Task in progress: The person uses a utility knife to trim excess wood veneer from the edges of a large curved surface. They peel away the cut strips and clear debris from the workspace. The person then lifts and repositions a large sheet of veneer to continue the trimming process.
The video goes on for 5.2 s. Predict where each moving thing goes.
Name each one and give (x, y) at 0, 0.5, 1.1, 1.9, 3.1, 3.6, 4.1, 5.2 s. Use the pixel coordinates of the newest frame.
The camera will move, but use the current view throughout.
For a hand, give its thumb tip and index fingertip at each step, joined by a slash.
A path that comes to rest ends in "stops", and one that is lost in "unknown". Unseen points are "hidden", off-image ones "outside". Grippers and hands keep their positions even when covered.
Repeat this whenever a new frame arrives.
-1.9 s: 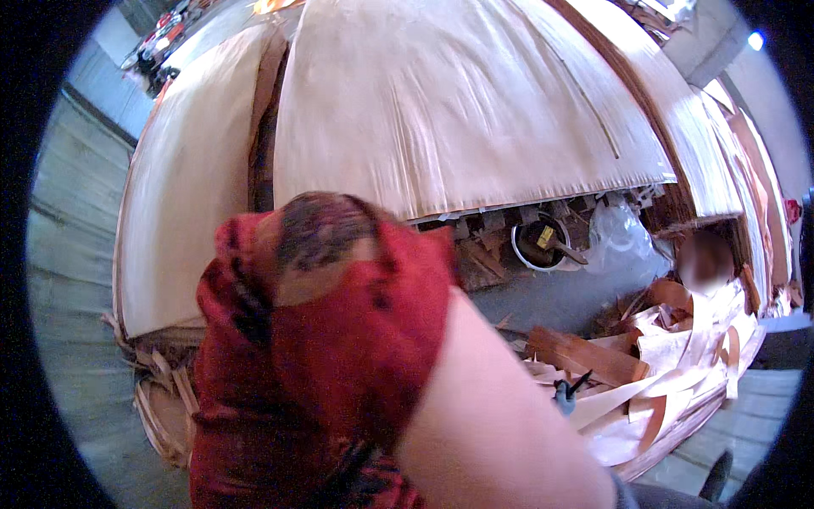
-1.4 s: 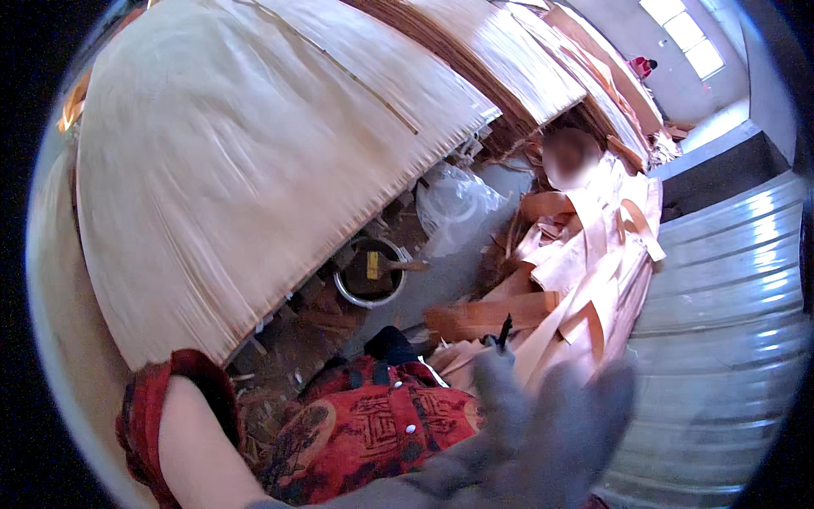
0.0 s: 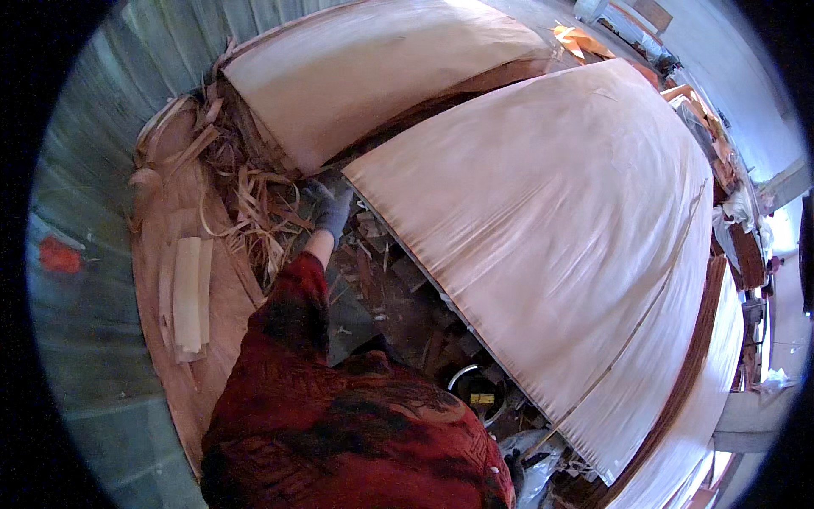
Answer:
utility knife: (534, 459) (502, 476) (523, 462) (500, 426) (599, 500) outside outside outside
long thin bamboo stick: (655, 299) (647, 290) (668, 312) hidden hidden hidden hidden hidden
large wood veneer sheet: (560, 242) (574, 217) (605, 229) (642, 303) (653, 447) (673, 458) (681, 480) (681, 488)
left hand: (352, 187)/(313, 177) (360, 178)/(329, 161) (391, 165)/(383, 159) (592, 412)/(601, 399) (551, 455)/(545, 454) (581, 452)/(576, 446) (588, 486)/(586, 477) outside
right hand: (522, 433)/(516, 433) (515, 447)/(511, 446) (509, 457)/(506, 456) (487, 423)/(486, 421) (589, 505)/(583, 501) outside outside outside

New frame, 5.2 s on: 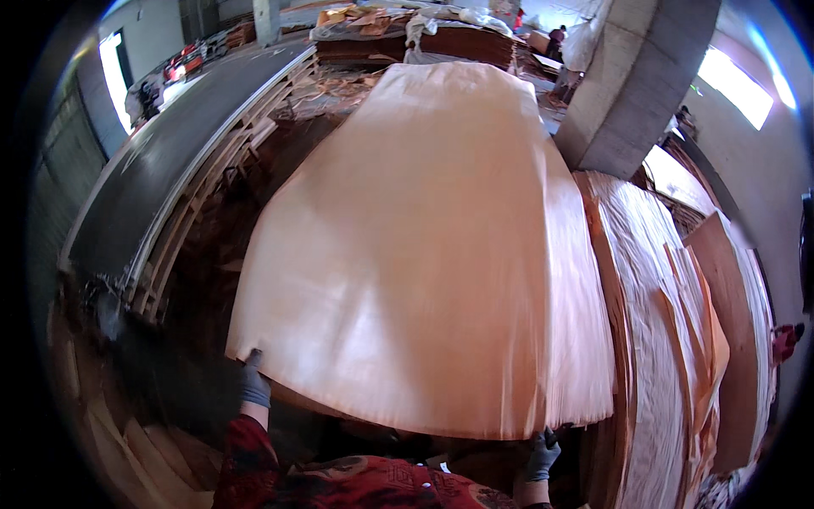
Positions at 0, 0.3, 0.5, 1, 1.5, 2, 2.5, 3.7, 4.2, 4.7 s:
utility knife: (549, 438) (604, 422) (602, 428) (591, 432) (579, 426) (576, 434) (603, 434) (613, 409) (607, 416) (596, 419)
large wood veneer sheet: (420, 242) (423, 241) (420, 245) (423, 259) (426, 267) (420, 269) (443, 271) (408, 292) (419, 324) (425, 362)
left hand: (256, 352)/(256, 343) (280, 382)/(288, 375) (296, 391)/(301, 388) (290, 398)/(295, 399) (287, 369)/(288, 374) (345, 414)/(339, 410) (303, 406)/(307, 403) (336, 417)/(330, 406) (336, 408)/(335, 410) (328, 404)/(326, 409)
right hand: (540, 434)/(542, 427) (592, 420)/(593, 415) (595, 426)/(598, 422) (579, 434)/(581, 428) (567, 433)/(570, 427) (571, 432)/(574, 425) (583, 442)/(594, 435) (590, 399)/(597, 395) (594, 416)/(600, 410) (580, 421)/(587, 415)

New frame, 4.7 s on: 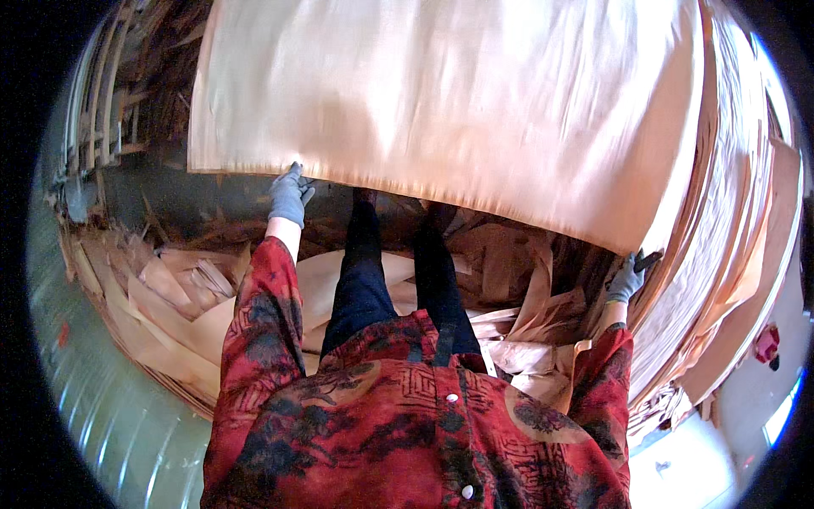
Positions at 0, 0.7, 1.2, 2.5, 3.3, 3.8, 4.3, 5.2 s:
utility knife: (649, 261) (616, 236) (615, 237) (705, 310) (521, 98) (414, 40) (316, 72) (241, 83)
large wood veneer sheet: (445, 89) (458, 88) (473, 58) outside stops
left hand: (297, 162)/(298, 169) (273, 162)/(283, 166) (273, 157)/(284, 156) (282, 284)/(277, 282) (211, 243)/(209, 240) (191, 252)/(193, 251) (161, 244)/(167, 243) (148, 232)/(148, 231)
right hand: (633, 251)/(641, 246) (604, 231)/(610, 229) (603, 230)/(604, 227) (699, 307)/(694, 308) (503, 105)/(523, 85) (397, 58)/(409, 59) (298, 99)/(313, 101) (223, 101)/(238, 99)

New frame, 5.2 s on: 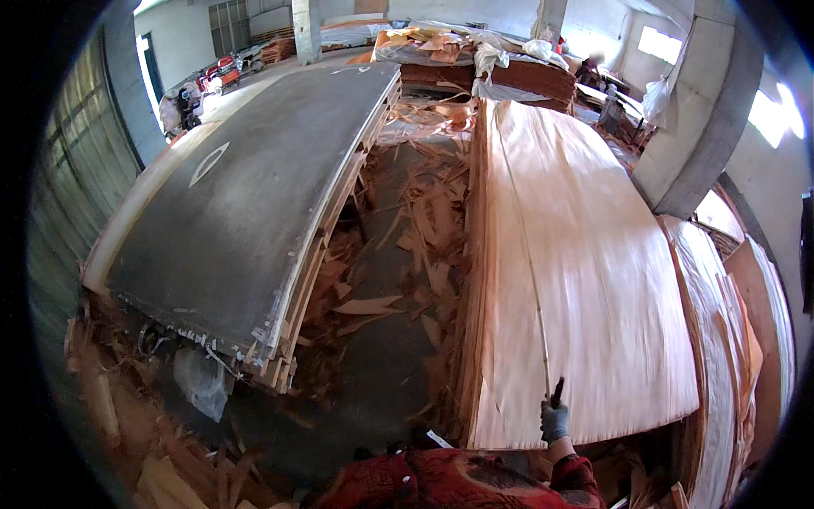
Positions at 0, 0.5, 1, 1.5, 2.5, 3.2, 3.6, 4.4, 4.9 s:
utility knife: (557, 392) (539, 395) (515, 408) (496, 385) (254, 300) (135, 274) (117, 267) (116, 246) (108, 243)
long thin bamboo stick: (528, 248) (523, 249) (498, 270) (427, 204) (202, 210) (127, 227) (111, 225) (110, 211) (109, 217)
left hand: (314, 479)/(308, 477) (288, 467)/(284, 466) (289, 466)/(287, 465) (294, 481)/(293, 480) (235, 508)/outside (204, 504)/(209, 508) (112, 415)/(116, 419) (104, 391)/(104, 392) (87, 344)/(87, 346)
right hand: (543, 401)/(544, 400) (528, 409)/(533, 405) (509, 424)/(516, 420) (482, 397)/(488, 383) (250, 304)/(249, 311) (133, 275)/(133, 280) (117, 269)/(117, 273) (117, 246)/(116, 250) (108, 247)/(108, 248)

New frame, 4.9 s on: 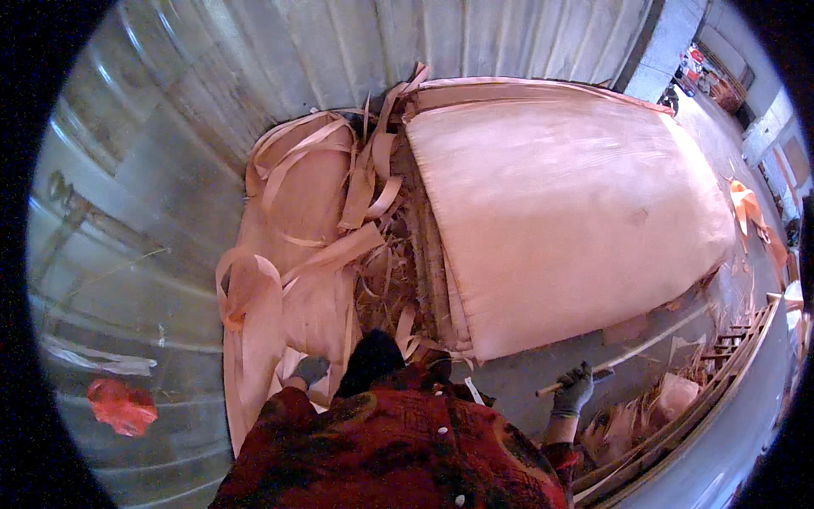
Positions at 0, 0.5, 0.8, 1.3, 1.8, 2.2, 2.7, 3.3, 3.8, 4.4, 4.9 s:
utility knife: (600, 374) (531, 275) (503, 236) (490, 264) (482, 270) (472, 280) (469, 273) (475, 264) (522, 162) (517, 177) (518, 173)
long thin bamboo stick: (655, 340) (595, 193) (565, 160) (576, 171) (574, 182) (578, 193) (578, 184) (569, 184) (567, 126) (561, 138) (559, 137)
large wood veneer sheet: (572, 216) (572, 216) (572, 216) (572, 216) (572, 216) (508, 156) (514, 153) (510, 120) (549, 141) (548, 151) (541, 153)
left hand: (328, 370)/(326, 364) (354, 234)/(351, 233) (395, 151)/(394, 152) (416, 134)/(411, 117) (417, 131)/(413, 115) (424, 129)/(424, 111) (422, 124)/(424, 112) (454, 104)/(464, 105) (483, 170)/(489, 165) (469, 149)/(462, 130) (441, 113)/(446, 119)
right hand: (588, 366)/(585, 367) (517, 270)/(513, 273) (489, 234)/(487, 238) (475, 261)/(473, 266) (466, 266)/(464, 270) (457, 275)/(455, 279) (455, 269)/(450, 272) (468, 255)/(461, 259) (512, 156)/(506, 167) (500, 177)/(501, 181) (500, 174)/(502, 177)

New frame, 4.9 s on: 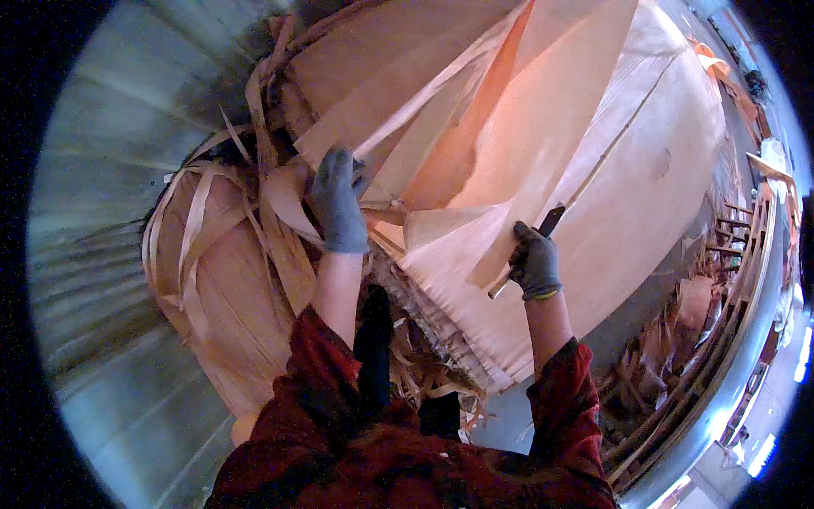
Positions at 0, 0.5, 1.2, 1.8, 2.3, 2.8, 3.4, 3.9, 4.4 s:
utility knife: (551, 221) (552, 223) (554, 223) (553, 221) (550, 222) (482, 337) (529, 365) (568, 386) (586, 390)
large wood veneer sheet: (585, 172) (579, 167) (576, 157) (571, 170) (568, 167) (591, 193) (616, 239) (667, 275) (655, 244)
left hand: (364, 154)/(374, 148) (407, 211)/(415, 203) (384, 179)/(396, 169) (431, 270)/(403, 210) (425, 249)/(444, 227) (519, 306)/(545, 282) (560, 366)/(570, 355) (581, 379)/(593, 361) (380, 359)/(384, 353)
right hand: (518, 225)/(524, 236) (522, 227)/(527, 237) (524, 226)/(529, 238) (523, 225)/(528, 237) (527, 226)/(525, 242) (465, 337)/(472, 329) (470, 373)/(480, 360) (552, 390)/(575, 384) (572, 392)/(575, 384)

